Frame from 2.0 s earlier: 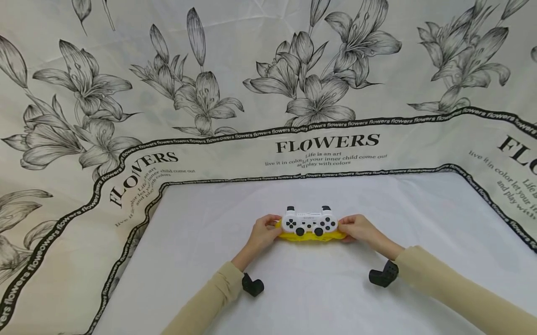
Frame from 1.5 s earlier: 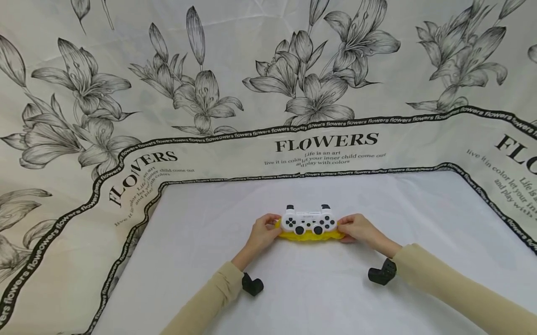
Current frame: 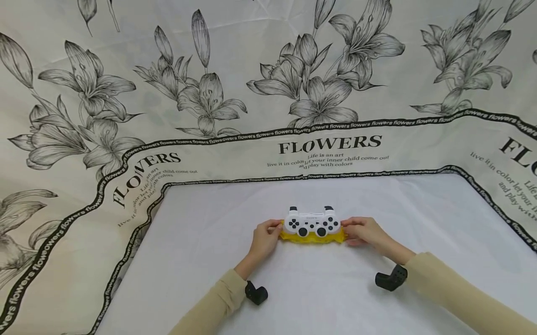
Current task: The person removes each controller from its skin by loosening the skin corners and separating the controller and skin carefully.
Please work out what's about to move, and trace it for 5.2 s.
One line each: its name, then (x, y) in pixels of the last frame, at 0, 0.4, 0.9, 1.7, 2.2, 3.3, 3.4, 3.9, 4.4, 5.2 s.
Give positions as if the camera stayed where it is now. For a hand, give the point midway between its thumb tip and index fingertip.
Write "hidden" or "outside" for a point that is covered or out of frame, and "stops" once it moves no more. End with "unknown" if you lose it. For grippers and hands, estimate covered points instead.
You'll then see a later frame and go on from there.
white game controller: (312, 223) (312, 227) (312, 225) (311, 221) (312, 218) (310, 216) (310, 216) (308, 217) (308, 215) (305, 211)
yellow silicone controller skin: (313, 239) (313, 241) (313, 240) (312, 238) (312, 235) (311, 233) (310, 233) (309, 232) (308, 229) (304, 220)

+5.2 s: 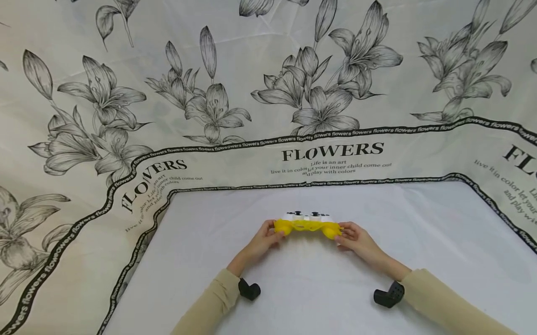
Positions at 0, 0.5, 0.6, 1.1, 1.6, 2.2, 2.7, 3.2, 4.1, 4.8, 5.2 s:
right hand: (343, 230) (341, 230) (341, 231) (340, 232) (340, 235) (342, 240) stops

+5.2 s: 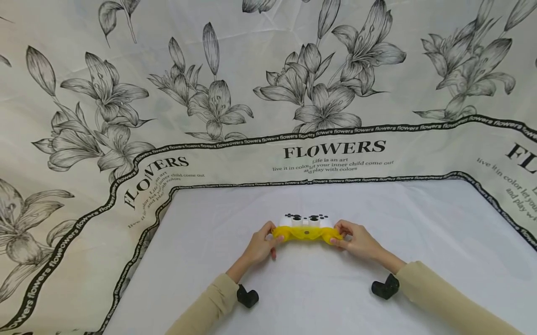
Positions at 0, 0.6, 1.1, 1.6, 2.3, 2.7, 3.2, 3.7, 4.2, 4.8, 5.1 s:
yellow silicone controller skin: (307, 234) (307, 239) (307, 240) (307, 239) (306, 239) (306, 240) (306, 241) (306, 241) (307, 242) (306, 245) (307, 247)
left hand: (290, 234) (289, 240) (289, 243) (290, 240) (290, 241) (290, 241) (290, 241) (288, 243) stops

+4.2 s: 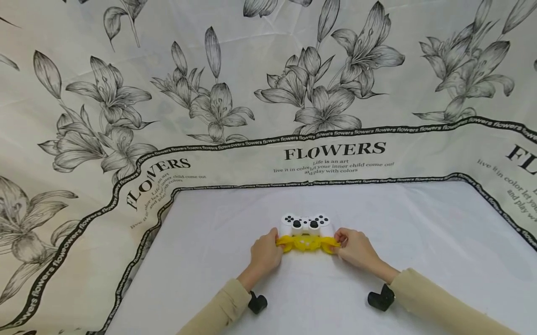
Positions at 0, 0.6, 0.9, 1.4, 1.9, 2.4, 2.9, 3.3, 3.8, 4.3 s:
yellow silicone controller skin: (307, 243) (307, 246) (307, 247) (309, 249) (311, 247) (310, 249) stops
left hand: (288, 243) (286, 245) (286, 246) (289, 248) (296, 243) (297, 249) (298, 252) (299, 251) (294, 250) (291, 249)

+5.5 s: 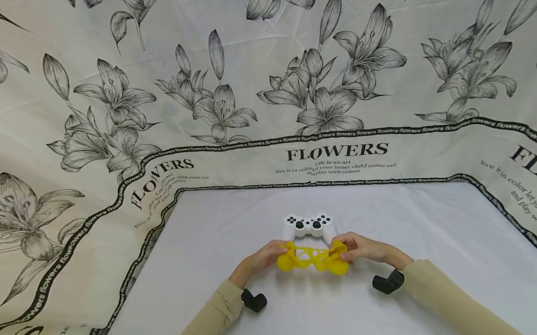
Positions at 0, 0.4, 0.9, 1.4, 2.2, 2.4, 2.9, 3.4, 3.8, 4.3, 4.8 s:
yellow silicone controller skin: (313, 257) (310, 255) (310, 255) (311, 255) (308, 254) (309, 254) (311, 247) (312, 244) stops
right hand: (343, 255) (338, 252) (336, 249) (335, 245) (335, 248) (335, 247) (340, 239) (344, 235) (345, 238) stops

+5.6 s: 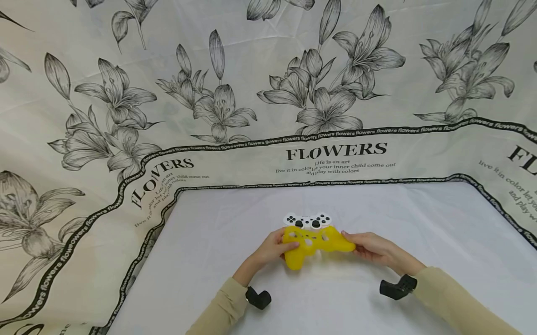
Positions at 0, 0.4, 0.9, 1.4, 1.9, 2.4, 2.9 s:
yellow silicone controller skin: (315, 242) (316, 242) (319, 242) (329, 240) (348, 234) (364, 226) (372, 227)
left hand: (308, 238) (305, 241) (306, 246) (314, 243) (328, 237) (346, 226) (351, 223)
right hand: (346, 236) (346, 235) (348, 236) (360, 235) (380, 232) (397, 225) (401, 223)

